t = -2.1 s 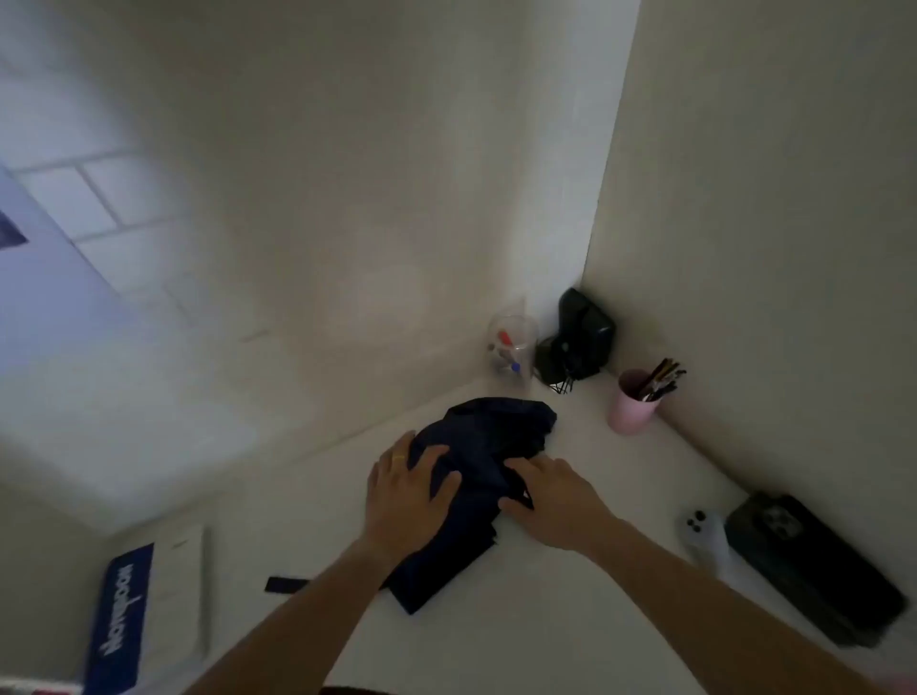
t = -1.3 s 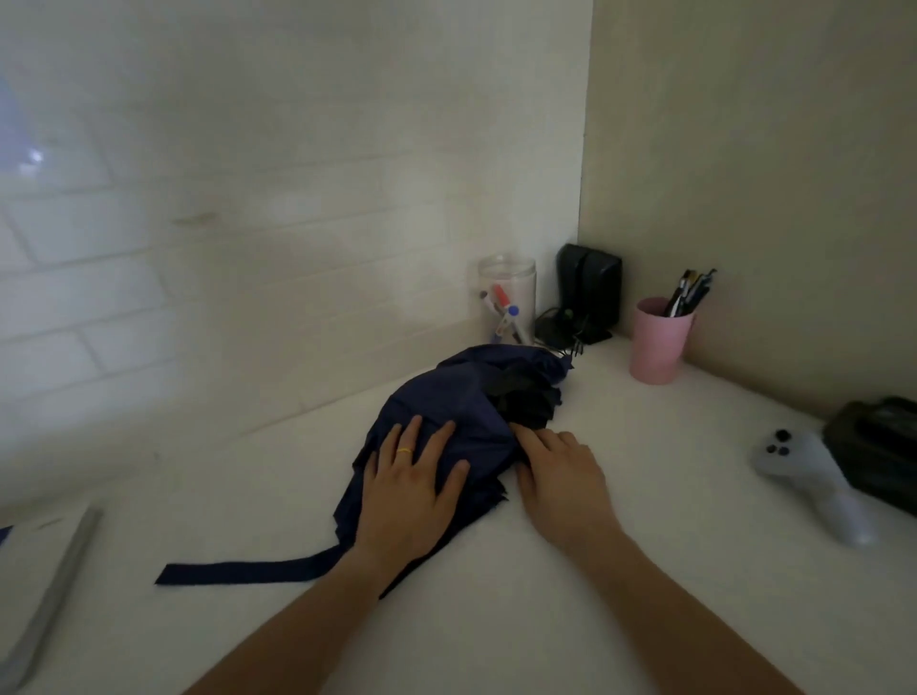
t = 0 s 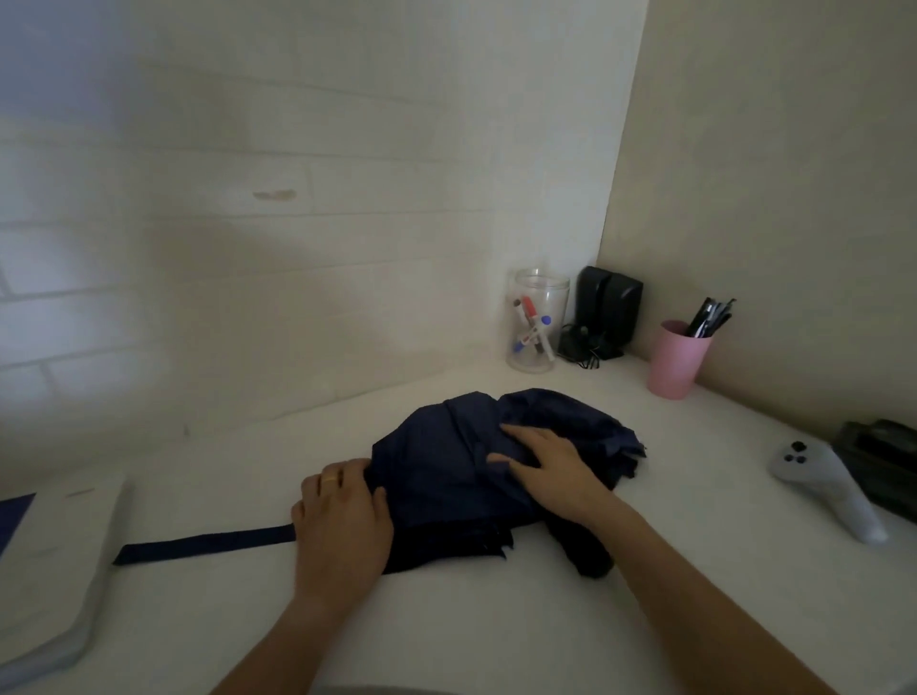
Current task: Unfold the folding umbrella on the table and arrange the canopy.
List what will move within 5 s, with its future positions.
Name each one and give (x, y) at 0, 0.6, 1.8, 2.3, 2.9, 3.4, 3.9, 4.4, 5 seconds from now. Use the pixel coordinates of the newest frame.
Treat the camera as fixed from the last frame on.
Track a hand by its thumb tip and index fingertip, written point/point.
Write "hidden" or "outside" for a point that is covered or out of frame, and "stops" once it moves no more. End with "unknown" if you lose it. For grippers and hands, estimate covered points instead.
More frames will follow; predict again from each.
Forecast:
navy blue folding umbrella: (480, 470) (501, 477) (519, 464) (536, 472) (549, 438) (480, 455) (454, 451) stops
left hand: (372, 499)/(365, 477) (420, 445)/(386, 445) (434, 438)/(442, 433) (429, 425)/(438, 414) (618, 498)/(524, 422) (454, 492)/(466, 434) (551, 556)/(547, 491) (521, 510)/(512, 510) (458, 431)/(386, 382)
right hand: (490, 457)/(500, 426) (571, 415)/(597, 405) (601, 409)/(614, 378) (531, 436)/(546, 412) (657, 281)/(645, 293) (720, 434)/(713, 435) (692, 572)/(686, 563) (548, 510)/(529, 494) (463, 319)/(456, 314)

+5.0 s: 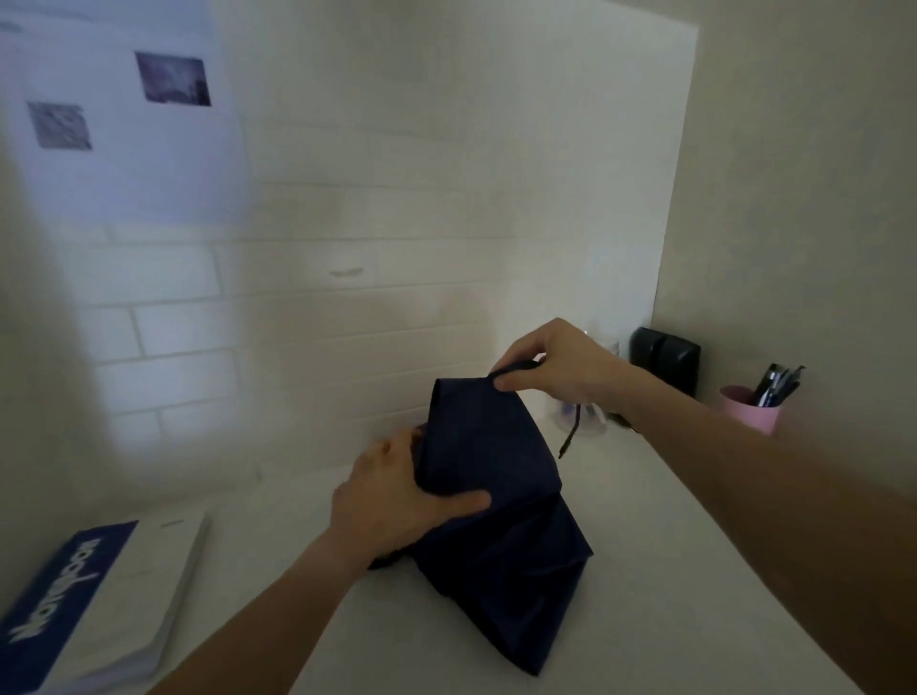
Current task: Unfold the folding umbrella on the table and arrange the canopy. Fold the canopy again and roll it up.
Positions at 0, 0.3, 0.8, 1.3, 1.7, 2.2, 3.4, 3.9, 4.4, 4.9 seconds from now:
navy blue folding umbrella: (494, 509) (489, 505) (437, 354) (491, 503) (503, 543) (479, 504) (475, 528) (472, 531) (469, 539) (480, 542)
left hand: (490, 491)/(429, 438) (460, 524)/(426, 487) (374, 395)/(384, 351) (398, 560)/(430, 497) (554, 677)/(519, 581) (448, 597)/(480, 579) (491, 683)/(487, 660) (474, 651)/(466, 635) (457, 658)/(469, 638) (439, 563)/(438, 487)
right hand: (499, 382)/(493, 377) (495, 380)/(489, 375) (547, 378)/(546, 373) (563, 598)/(553, 588) outside/(594, 689) (565, 688)/(561, 648) (554, 610)/(530, 605) (536, 506)/(515, 477) (550, 651)/(525, 632) (510, 547)/(497, 507)

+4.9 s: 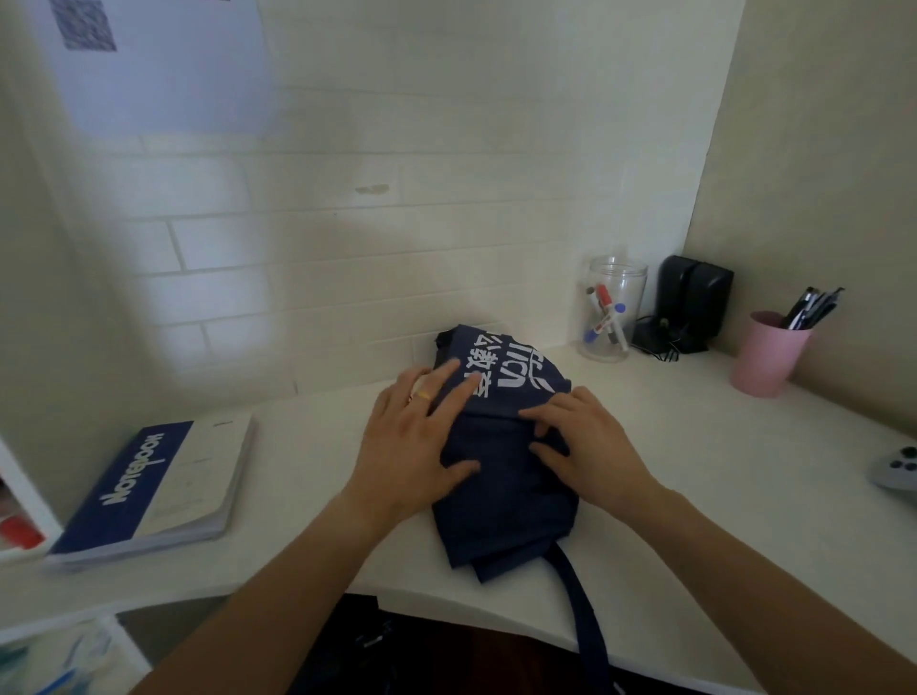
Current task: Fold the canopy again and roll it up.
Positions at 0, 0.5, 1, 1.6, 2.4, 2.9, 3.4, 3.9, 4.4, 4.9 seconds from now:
navy blue folding umbrella: (504, 444) (502, 444) (505, 455) (494, 458) (488, 468) (485, 469) (481, 472) (479, 474) (474, 475) (485, 478)
left hand: (467, 461)/(466, 394) (461, 520)/(465, 500) (475, 542)/(472, 529) (472, 519)/(468, 463) (411, 459)/(404, 450) (419, 384)/(417, 398) (395, 398)/(399, 403) (421, 468)/(432, 475) (430, 536)/(423, 531) (424, 560)/(408, 485)
right hand: (533, 450)/(520, 415) (559, 498)/(542, 494) (516, 388)/(514, 351) (523, 527)/(507, 492) (565, 464)/(565, 451) (539, 452)/(546, 443) (556, 423)/(548, 432) (573, 470)/(572, 453) (534, 482)/(537, 459) (569, 525)/(565, 513)

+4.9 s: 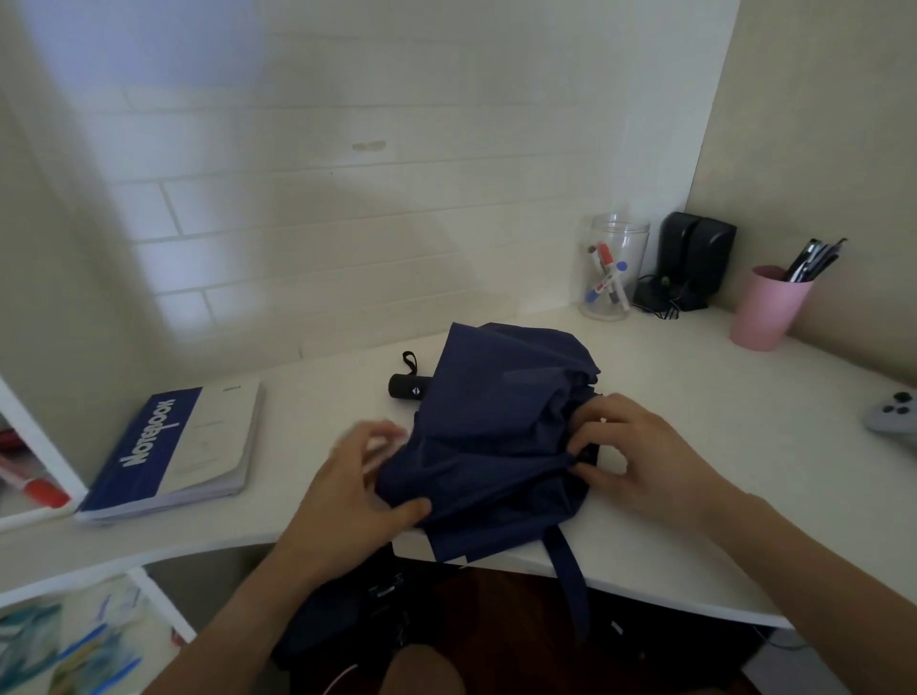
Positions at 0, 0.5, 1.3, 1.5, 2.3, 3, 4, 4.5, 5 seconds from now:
navy blue folding umbrella: (494, 430) (506, 424) (508, 409) (505, 405) (506, 413) (497, 415) (503, 419) (512, 406) (508, 406)
left hand: (440, 505)/(421, 438) (505, 556)/(513, 500) (523, 528)/(504, 469) (511, 498)/(491, 479) (498, 503)/(490, 484) (430, 368)/(428, 377) (428, 423)/(440, 437) (499, 467)/(473, 458) (436, 407)/(429, 406)
right hand: (575, 472)/(572, 461) (608, 513)/(550, 454) (556, 496)/(522, 452) (547, 481)/(522, 455) (576, 589)/(509, 458) (537, 480)/(516, 464) (531, 489)/(526, 482) (523, 427)/(516, 429) (537, 399)/(538, 418)

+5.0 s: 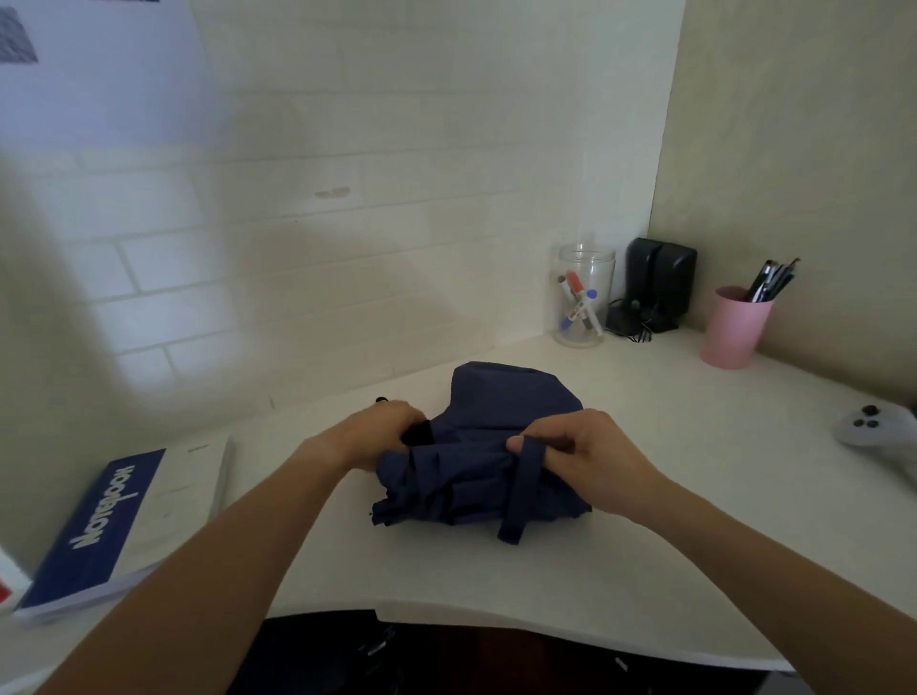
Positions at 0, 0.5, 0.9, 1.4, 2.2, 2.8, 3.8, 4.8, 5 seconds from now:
navy blue folding umbrella: (487, 447) (493, 464) (495, 498) (490, 459) (504, 472) (500, 483) (494, 460) (498, 471) (508, 463)
left hand: (414, 452)/(407, 450) (409, 466)/(408, 463) (415, 510)/(423, 500) (405, 470)/(405, 460) (497, 531)/(467, 500) (456, 526)/(432, 541) (507, 568)/(502, 513) (425, 485)/(435, 470) (426, 466)/(427, 442)
right hand: (514, 441)/(517, 460) (532, 499)/(533, 502) (546, 522)/(534, 522) (545, 538)/(538, 528) (545, 558)/(537, 547) (546, 571)/(544, 560) (511, 536)/(500, 528) (533, 524)/(529, 523) (544, 524)/(538, 525)

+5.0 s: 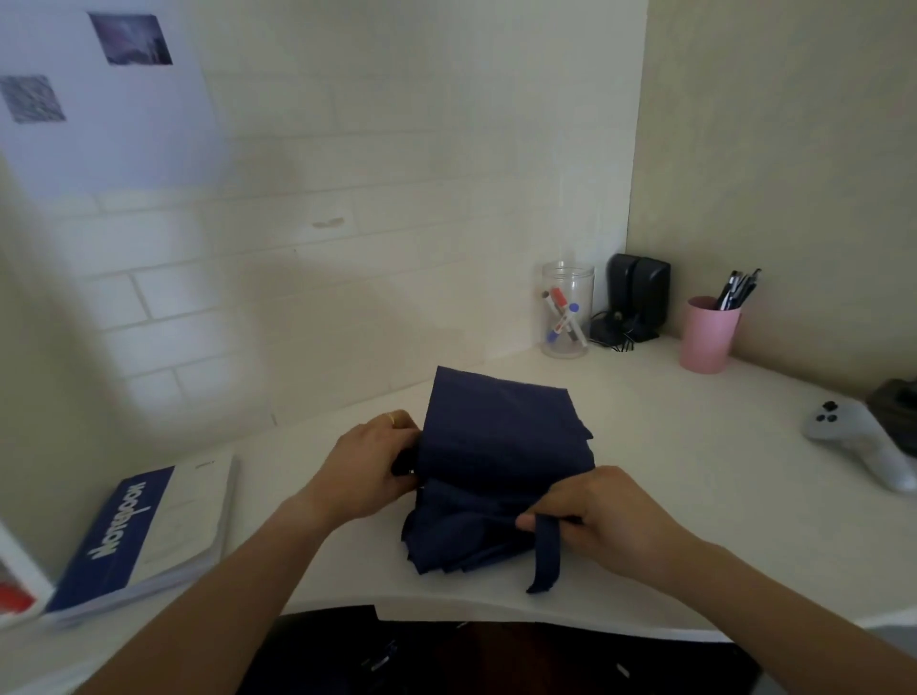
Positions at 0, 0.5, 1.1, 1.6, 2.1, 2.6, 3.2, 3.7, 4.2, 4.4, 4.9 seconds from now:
navy blue folding umbrella: (494, 466) (488, 493) (485, 491) (499, 507) (501, 506) (505, 505) (507, 500) (515, 498) (522, 517) (514, 525) (522, 500)
left hand: (420, 473)/(420, 450) (419, 478)/(431, 468) (408, 485)/(426, 457) (440, 495)/(427, 447) (468, 476)/(456, 476) (508, 513)/(479, 485) (512, 516)/(492, 510) (512, 505)/(513, 475) (527, 543)/(535, 481) (524, 528)/(482, 492) (531, 522)/(518, 489)
right hand: (525, 517)/(522, 521) (533, 522)/(526, 508) (531, 512)/(526, 506) (527, 545)/(519, 540) (549, 520)/(539, 509) (547, 511)/(541, 509) (577, 558)/(581, 564) (634, 600)/(617, 594) (559, 508)/(574, 497) (560, 518)/(580, 519) (578, 508)/(590, 505)

